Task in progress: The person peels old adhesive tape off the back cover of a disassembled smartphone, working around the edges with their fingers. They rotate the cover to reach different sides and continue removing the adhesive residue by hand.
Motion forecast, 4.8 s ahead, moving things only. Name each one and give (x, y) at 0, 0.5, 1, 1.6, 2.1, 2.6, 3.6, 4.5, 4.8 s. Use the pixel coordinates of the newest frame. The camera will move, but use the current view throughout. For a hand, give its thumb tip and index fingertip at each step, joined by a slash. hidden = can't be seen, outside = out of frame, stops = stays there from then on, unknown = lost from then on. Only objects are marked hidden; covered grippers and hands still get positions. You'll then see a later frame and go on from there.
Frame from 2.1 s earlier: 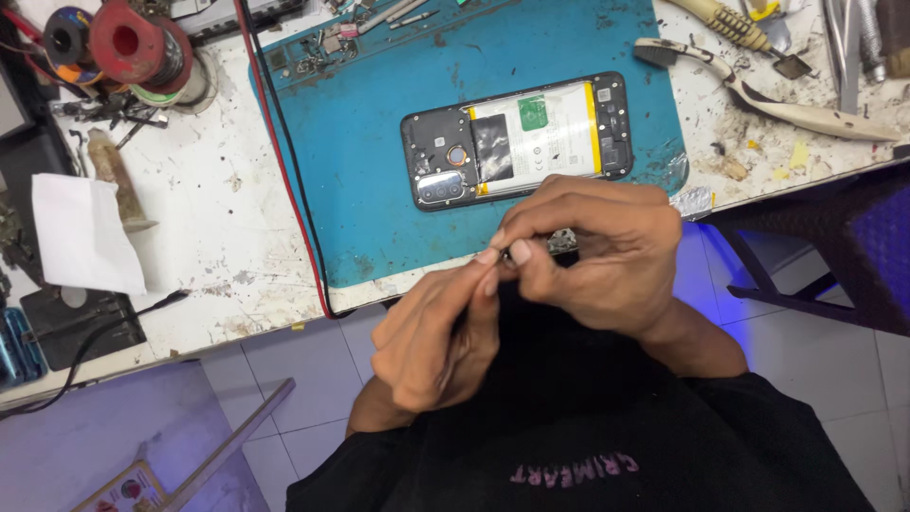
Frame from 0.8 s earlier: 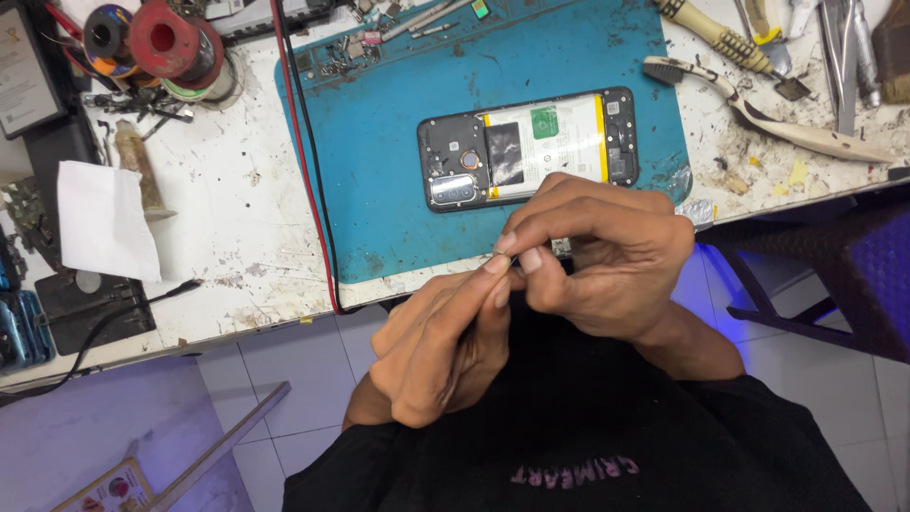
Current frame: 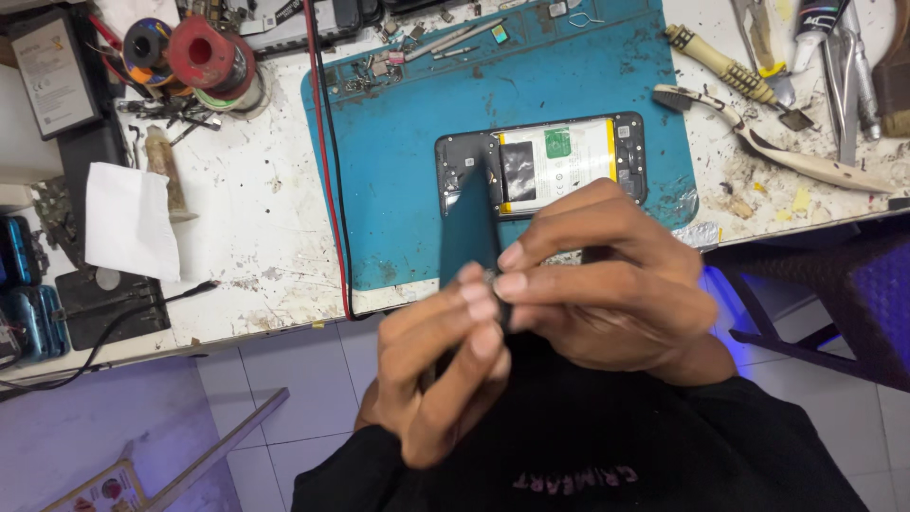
black phone back cover: (473, 235) (414, 226) (431, 227) (420, 226) (403, 222) (411, 231) (472, 241) (492, 277) (497, 297)
left hand: (514, 331)/(499, 320) (506, 314)/(492, 313) (480, 332)/(454, 322) (454, 346)/(400, 323) (406, 332)/(377, 300) (454, 340)/(416, 314) (373, 273)/(383, 236) (507, 296)/(504, 200) (495, 282)/(518, 230)
right hand: (501, 324)/(520, 283) (496, 287)/(498, 273) (479, 297)/(478, 290) (473, 264)/(477, 269) (423, 322)/(426, 277) (429, 321)/(438, 305) (536, 252)/(556, 246) (543, 251)/(537, 241) (551, 230)/(552, 213)

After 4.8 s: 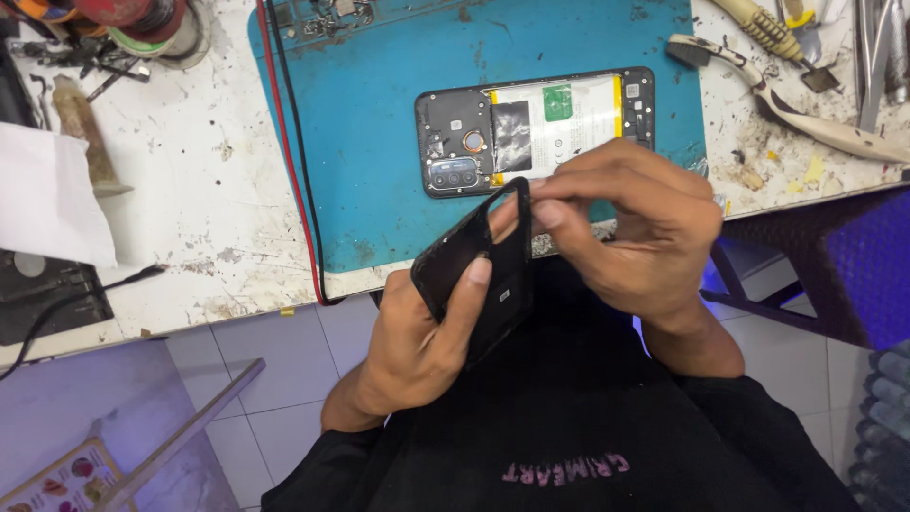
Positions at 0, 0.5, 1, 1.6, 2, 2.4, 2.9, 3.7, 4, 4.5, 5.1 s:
black phone back cover: (486, 277) (498, 268) (500, 253) (493, 263) (481, 260) (477, 264) (478, 258) (480, 275) (477, 270) (429, 259) (474, 284)
left hand: (484, 262)/(509, 204) (495, 290)/(504, 225) (496, 273)/(499, 206) (490, 272)/(493, 213) (484, 267)/(485, 212) (479, 269)/(486, 212) (482, 268)/(483, 213) (474, 254)/(493, 212) (471, 248)/(487, 203) (419, 237)/(451, 179) (490, 271)/(490, 215)
right hand: (544, 203)/(547, 184) (524, 204)/(533, 199) (524, 189)/(528, 182) (517, 200)/(524, 182) (507, 199)/(514, 172) (516, 198)/(512, 177) (507, 193)/(510, 174) (531, 187)/(537, 171) (535, 182)/(535, 177) (553, 327)/(601, 323) (515, 216)/(529, 201)

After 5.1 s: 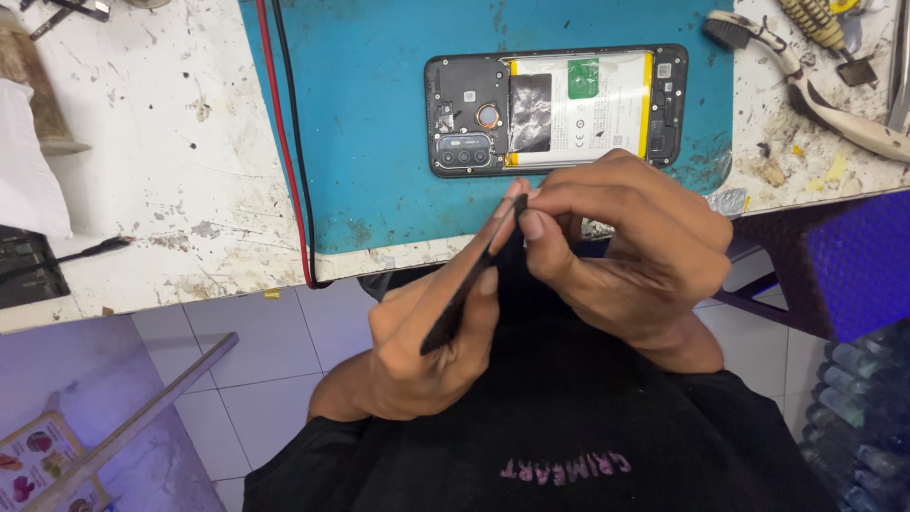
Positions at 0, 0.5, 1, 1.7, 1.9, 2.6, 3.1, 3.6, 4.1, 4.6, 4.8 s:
black phone back cover: (478, 273) (473, 264) (481, 255) (471, 255) (481, 255) (475, 253) (473, 250) (465, 243) (475, 237) (445, 231) (414, 221)
left hand: (495, 259)/(501, 200) (482, 253)/(495, 197) (493, 255)/(494, 199) (474, 245)/(482, 192) (489, 247)/(492, 195) (483, 248)/(488, 191) (481, 239)/(491, 184) (470, 238)/(479, 174) (482, 233)/(495, 175) (437, 203)/(469, 152) (408, 196)/(441, 144)
right hand: (525, 202)/(542, 187) (527, 205)/(534, 182) (529, 200)/(537, 180) (508, 197)/(515, 176) (508, 192)/(529, 182) (512, 191)/(527, 173) (505, 173)/(513, 161) (502, 190)/(509, 171) (531, 176)/(542, 166) (574, 235)/(575, 227) (564, 325)/(599, 320)

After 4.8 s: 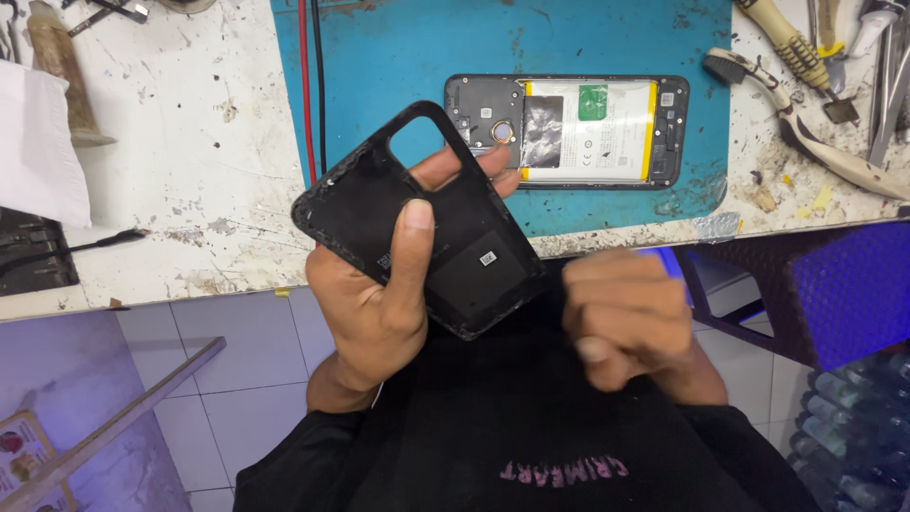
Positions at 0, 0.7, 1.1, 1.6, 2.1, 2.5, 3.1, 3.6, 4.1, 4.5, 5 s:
black phone back cover: (427, 228) (476, 282) (474, 276) (483, 268) (490, 277) (488, 276) (484, 260) (482, 262) (464, 259) (455, 255) (524, 287)
left hand: (423, 202)/(455, 156) (505, 259)/(509, 203) (501, 259)/(510, 208) (509, 250)/(514, 206) (518, 263)/(525, 219) (517, 245)/(520, 194) (513, 238)/(519, 187) (505, 250)/(513, 199) (488, 244)/(496, 196) (451, 228)/(451, 187) (520, 267)/(504, 249)
right hand: (564, 336)/(596, 334) (532, 220)/(544, 209) (542, 227)/(547, 213) (541, 218)/(548, 202) (544, 218)/(556, 203) (533, 208)/(554, 201) (539, 217)/(550, 203) (541, 201)/(557, 196) (547, 204)/(560, 200) (567, 357)/(586, 333) (541, 263)/(557, 242)

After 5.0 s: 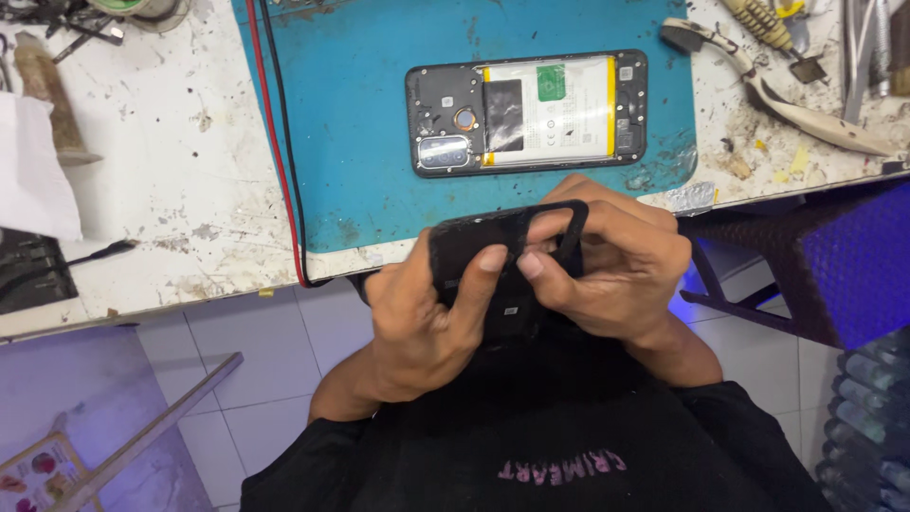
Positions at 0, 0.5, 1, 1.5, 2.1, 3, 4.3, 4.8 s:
black phone back cover: (505, 273) (519, 275) (489, 292) (405, 250) (389, 287) (400, 303) (377, 281) (364, 279)
left hand: (499, 253)/(484, 237) (510, 255)/(496, 242) (478, 269)/(480, 238) (451, 301)/(433, 196) (503, 208)/(494, 177) (493, 194)/(488, 170) (484, 211)/(483, 196) (484, 204)/(482, 186)
right hand: (521, 248)/(535, 225) (532, 243)/(550, 233) (523, 212)/(530, 202) (583, 169)/(577, 161) (526, 175)/(541, 164) (516, 164)/(523, 153) (515, 153)/(523, 148) (511, 176)/(519, 168)

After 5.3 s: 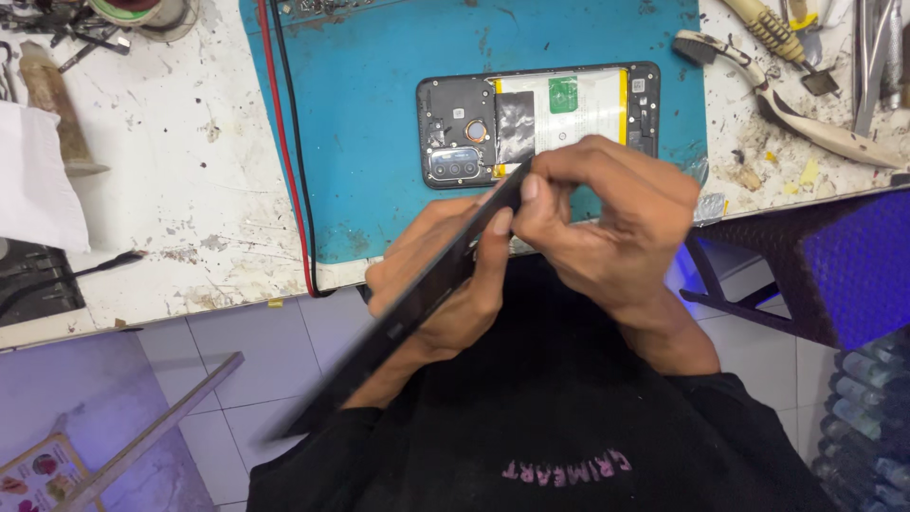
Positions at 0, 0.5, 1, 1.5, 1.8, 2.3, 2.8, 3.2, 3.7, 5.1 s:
black phone back cover: (409, 302) (384, 302) (379, 309) (386, 309) (397, 320) (417, 318) (419, 324) (425, 322) (394, 302) (332, 257)
left hand: (499, 208)/(496, 195) (488, 211)/(485, 190) (490, 216)/(486, 194) (491, 212)/(487, 190) (498, 224)/(494, 201) (509, 209)/(506, 186) (502, 224)/(496, 204) (490, 212)/(479, 184) (502, 221)/(500, 195) (453, 204)/(446, 200)
right hand: (526, 168)/(535, 163) (516, 173)/(519, 163) (522, 192)/(516, 173) (512, 184)/(514, 172) (523, 189)/(531, 178) (531, 177)/(537, 167) (531, 180)/(534, 170) (504, 184)/(511, 165) (541, 174)/(539, 170) (591, 234)/(585, 267)

